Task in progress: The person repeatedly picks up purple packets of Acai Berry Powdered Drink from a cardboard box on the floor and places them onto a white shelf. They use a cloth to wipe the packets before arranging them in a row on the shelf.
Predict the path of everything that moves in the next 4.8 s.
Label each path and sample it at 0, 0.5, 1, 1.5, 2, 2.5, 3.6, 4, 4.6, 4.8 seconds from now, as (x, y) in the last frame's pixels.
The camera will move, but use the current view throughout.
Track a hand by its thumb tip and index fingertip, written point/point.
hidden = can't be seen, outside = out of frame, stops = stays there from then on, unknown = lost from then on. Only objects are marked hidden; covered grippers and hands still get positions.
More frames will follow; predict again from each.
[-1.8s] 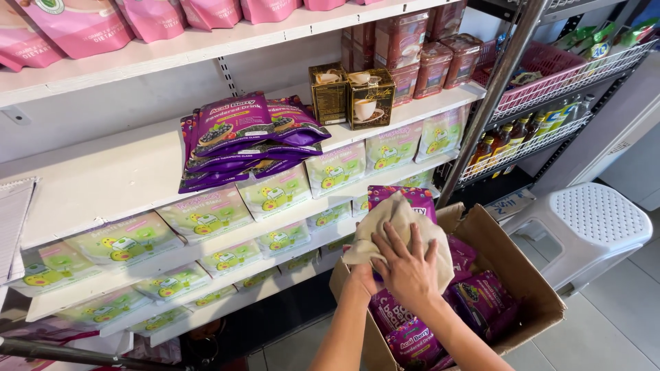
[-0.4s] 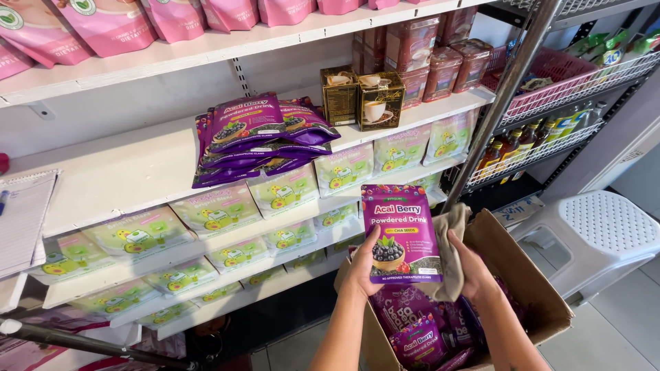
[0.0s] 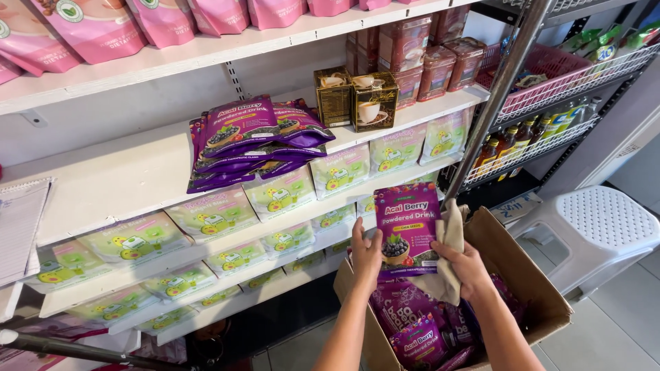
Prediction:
beige cloth: (448, 253) (370, 240) (401, 205) (395, 231) (423, 210) (389, 225) (460, 254) (413, 226) (445, 231) (418, 256)
purple Acai Berry drink packet: (408, 231) (384, 236) (388, 241) (395, 234) (379, 242) (391, 241) (412, 229) (411, 228) (389, 211) (372, 184)
left hand: (379, 230)/(359, 218) (361, 243)/(383, 233) (365, 238)/(383, 236) (362, 241)/(381, 225) (358, 240)/(377, 235) (355, 246)/(388, 232) (384, 233)/(399, 238) (386, 237)/(395, 235) (355, 211)/(376, 209) (347, 192)/(353, 178)
right hand: (435, 244)/(434, 240) (382, 267)/(377, 228) (400, 233)/(402, 212) (361, 275)/(358, 238) (416, 206)/(420, 190) (366, 251)/(368, 224) (449, 235)/(440, 236) (376, 252)/(385, 220) (450, 215)/(439, 214) (432, 226)/(420, 220)

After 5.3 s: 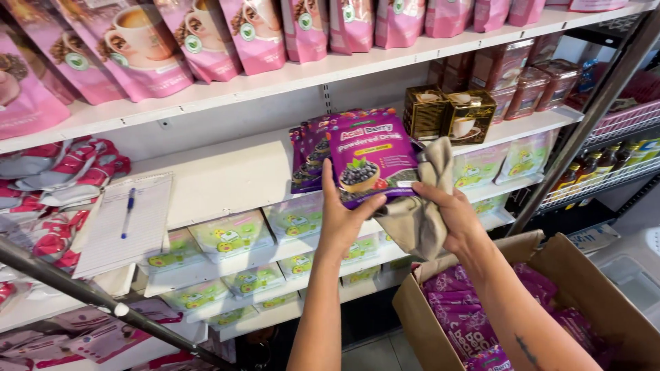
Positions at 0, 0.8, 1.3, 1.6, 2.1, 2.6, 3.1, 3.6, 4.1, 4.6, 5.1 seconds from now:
beige cloth: (425, 211) (346, 157) (371, 157) (444, 160) (593, 215) (645, 275) (614, 306) (620, 305) (543, 231) (513, 226) (478, 220)
purple Acai Berry drink packet: (373, 157) (283, 158) (275, 156) stops
purple Acai Berry drink packet: (572, 332) (572, 332) (572, 332) (572, 332) (572, 332) (572, 332) (555, 324) (563, 323) (523, 240) (486, 231) (482, 230)
left hand: (382, 197)/(329, 161) (287, 175)/(274, 169) (353, 167)/(334, 145) (425, 181)/(406, 149) (513, 227)/(508, 198) (554, 280)/(546, 259) (545, 322)/(538, 305) (556, 325)/(546, 323) (492, 246)/(508, 247) (456, 234)/(477, 233) (444, 237)/(465, 234)
right hand: (419, 186)/(416, 178) (341, 178)/(347, 154) (372, 184)/(371, 151) (443, 187)/(449, 154) (582, 224)/(596, 213) (632, 280)/(644, 271) (605, 310)/(614, 305) (610, 308)/(620, 303) (523, 248)/(530, 224) (512, 228)/(511, 215) (451, 247)/(452, 220)

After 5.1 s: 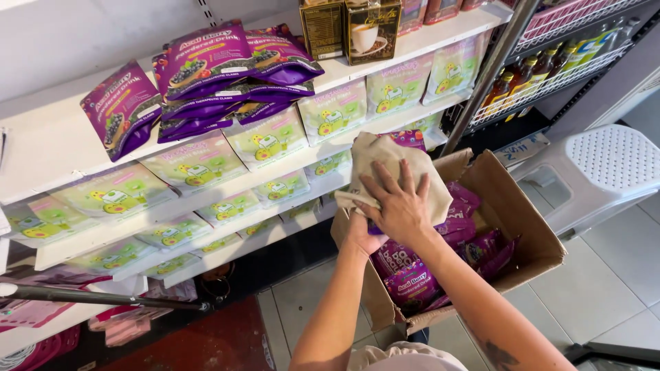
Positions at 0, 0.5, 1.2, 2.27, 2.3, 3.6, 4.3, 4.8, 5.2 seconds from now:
beige cloth: (392, 173) (433, 142) (416, 151) (398, 147) (399, 147) (366, 161) (426, 128) (364, 136) (405, 125)
purple Acai Berry drink packet: (402, 180) (390, 179) (384, 174) (403, 151) (404, 151) (391, 160) (380, 167) (380, 168) (367, 166)
left hand: (363, 191)/(386, 184) (354, 177)/(384, 173) (349, 170)/(380, 171) (367, 160)/(386, 156) (367, 160)/(389, 154) (342, 183)/(365, 156) (347, 161)/(383, 153) (348, 156)/(393, 139) (335, 164)/(369, 152)
right hand: (361, 208)/(364, 176) (435, 147)/(440, 138) (410, 162)/(417, 142) (373, 175)/(379, 144) (369, 178)/(374, 147) (340, 206)/(350, 156) (438, 124)/(440, 108) (354, 156)/(361, 126) (410, 124)/(421, 110)

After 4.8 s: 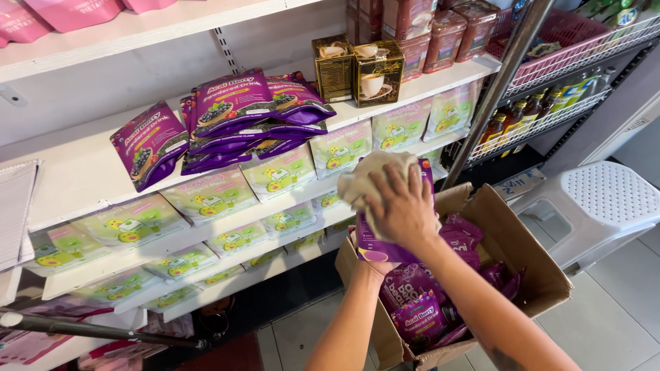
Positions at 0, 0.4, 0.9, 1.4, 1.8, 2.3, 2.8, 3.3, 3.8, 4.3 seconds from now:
beige cloth: (376, 180) (415, 170) (383, 182) (406, 241) (379, 220) (281, 198) (151, 165) (174, 147) (383, 133) (538, 191)
purple Acai Berry drink packet: (394, 212) (381, 209) (388, 223) (373, 217) (337, 195) (193, 150) (155, 135) (162, 126) (146, 127) (146, 127)
left hand: (362, 199)/(405, 184) (348, 206)/(381, 195) (360, 204)/(396, 191) (363, 206)/(347, 201) (300, 216)/(295, 197) (144, 183)/(132, 168) (117, 154)/(115, 150) (154, 141)/(141, 138) (359, 155)/(346, 128) (465, 202)/(461, 182)
right hand: (368, 200)/(374, 171) (420, 170)/(430, 156) (383, 193)/(389, 169) (406, 202)/(378, 205) (365, 202)/(355, 201) (268, 205)/(281, 189) (191, 201)/(149, 168) (208, 184)/(171, 146) (388, 171)/(390, 126) (528, 215)/(547, 184)

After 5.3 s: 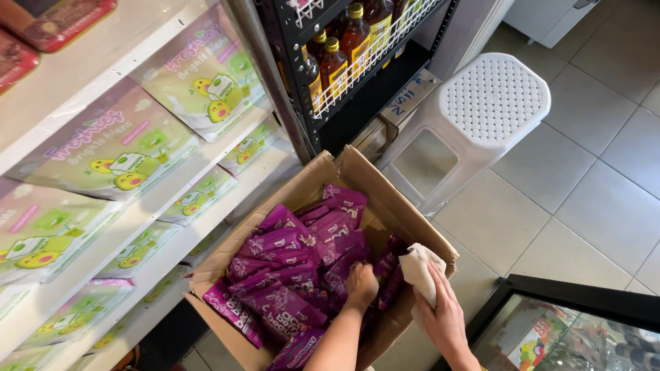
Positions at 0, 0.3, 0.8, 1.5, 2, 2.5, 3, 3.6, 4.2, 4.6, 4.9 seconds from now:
beige cloth: (420, 270) (416, 270) (249, 319) outside (106, 346) outside outside outside outside outside outside
purple Acai Berry drink packet: (384, 270) (369, 262) (270, 295) outside outside outside outside outside outside outside outside
left hand: (369, 273)/(370, 270) (352, 271)/(347, 273) (244, 314)/(275, 297) outside/(143, 361) outside outside outside outside outside/(183, 362) outside outside
right hand: (416, 292)/(427, 263) (406, 282)/(421, 259) (235, 370)/(232, 315) outside outside/(135, 323) outside outside outside/(137, 351) outside outside/(194, 357) outside

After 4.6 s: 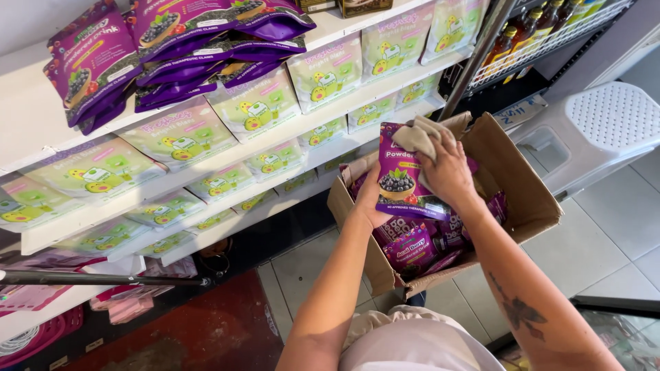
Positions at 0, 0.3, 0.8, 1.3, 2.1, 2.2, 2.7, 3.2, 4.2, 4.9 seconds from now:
beige cloth: (423, 141) (453, 131) (476, 146) (525, 130) (496, 139) (501, 134) (460, 144) (472, 121) (429, 183) (371, 129)
purple Acai Berry drink packet: (410, 171) (434, 165) (487, 168) (490, 160) (490, 165) (487, 163) (473, 156) (436, 157) (385, 147) (346, 147)
left hand: (379, 160)/(405, 166) (401, 151)/(429, 159) (449, 158)/(474, 167) (458, 143)/(488, 154) (458, 152)/(482, 160) (457, 151)/(483, 160) (431, 163)/(447, 161) (402, 151)/(426, 154) (358, 145)/(375, 143) (336, 144)/(353, 139)
right hand: (420, 153)/(432, 133) (451, 143)/(461, 120) (461, 162)/(476, 136) (525, 145)/(538, 125) (484, 146)/(496, 131) (493, 145)/(505, 129) (447, 171)/(452, 145) (475, 129)/(480, 115) (431, 153)/(406, 157) (369, 138)/(375, 121)

